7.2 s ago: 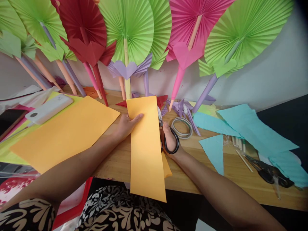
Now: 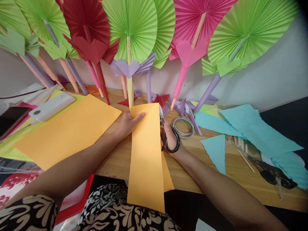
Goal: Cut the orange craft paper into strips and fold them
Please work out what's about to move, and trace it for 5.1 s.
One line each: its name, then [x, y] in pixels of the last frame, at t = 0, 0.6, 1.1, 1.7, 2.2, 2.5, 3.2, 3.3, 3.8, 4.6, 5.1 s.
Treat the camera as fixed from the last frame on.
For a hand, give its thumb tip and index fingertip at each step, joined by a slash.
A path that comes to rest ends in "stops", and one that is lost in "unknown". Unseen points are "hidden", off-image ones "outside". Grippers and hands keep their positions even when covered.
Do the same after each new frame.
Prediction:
orange paper strip: [167, 174] [167, 175] [166, 175] [164, 175] [166, 176] [166, 177] [167, 176] [167, 176] [166, 176] [164, 178] [161, 181]
right hand: [167, 120]/[156, 128] [166, 120]/[154, 126] [171, 120]/[151, 123] [171, 120]/[155, 135] [170, 117]/[160, 140] [169, 117]/[162, 141] [170, 118]/[162, 139] stops

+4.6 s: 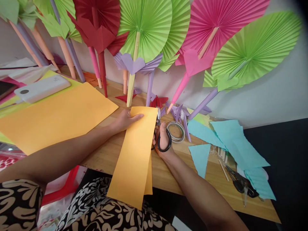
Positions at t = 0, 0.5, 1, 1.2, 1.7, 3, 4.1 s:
orange paper strip: [136, 154] [135, 151] [130, 146] [134, 146] [139, 140] [88, 128] [78, 127]
orange paper strip: [149, 176] [147, 179] [144, 173] [146, 176] hidden hidden hidden
black-handled scissors: [159, 131] [159, 129] [166, 126] [168, 125] [186, 153] [192, 162] [192, 162]
left hand: [145, 115]/[143, 116] [146, 115]/[143, 116] [144, 114]/[140, 113] [146, 116]/[142, 114] [143, 114]/[141, 113] [65, 79]/[63, 63] [62, 164]/[69, 161]
right hand: [166, 121]/[153, 139] [166, 121]/[153, 139] [175, 119]/[160, 114] [170, 118]/[162, 113] [185, 159]/[184, 145] [89, 164]/[91, 152] [100, 153]/[93, 151]

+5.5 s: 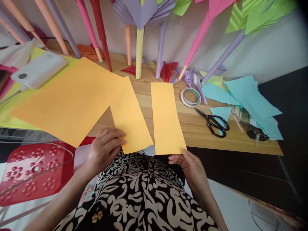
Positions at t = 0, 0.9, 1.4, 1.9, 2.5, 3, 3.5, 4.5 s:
orange paper strip: [166, 118] [159, 126] stops
orange paper strip: [130, 116] [135, 126] [128, 136] [116, 120] [169, 10] outside outside hidden
black-handled scissors: [212, 121] [212, 121] [212, 121] [212, 121] [210, 121] [230, 117] [201, 61] [180, 81]
left hand: [120, 142]/[126, 144] [113, 150]/[121, 154] [121, 147]/[128, 144] [113, 129]/[102, 108] [157, 28]/[152, 34] unknown
right hand: [182, 149]/[174, 156] [148, 165]/[138, 170] [143, 162]/[142, 167] [156, 171]/[152, 170] [214, 124]/[210, 116] [226, 120]/[227, 104] [219, 44]/[176, 60] [179, 75]/[168, 80]

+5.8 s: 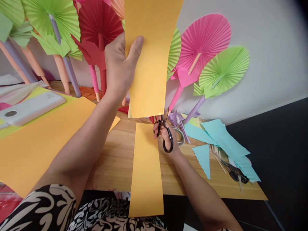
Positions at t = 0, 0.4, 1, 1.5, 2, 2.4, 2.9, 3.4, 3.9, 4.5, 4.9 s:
left hand: [143, 38]/[148, 33] [146, 40]/[149, 40] [148, 40]/[148, 46] [149, 40]/[150, 43] [147, 41]/[149, 42] [146, 40]/[148, 46] [144, 40]/[145, 49] [143, 42]/[144, 41] [143, 42]/[144, 42] [144, 45]/[145, 41] [141, 42]/[143, 39]
right hand: [163, 129]/[155, 124] [162, 128]/[155, 128] [164, 128]/[156, 129] [163, 128]/[155, 127] [163, 128]/[154, 121] [162, 127]/[155, 122] [160, 128]/[155, 119] [159, 128]/[154, 118] stops

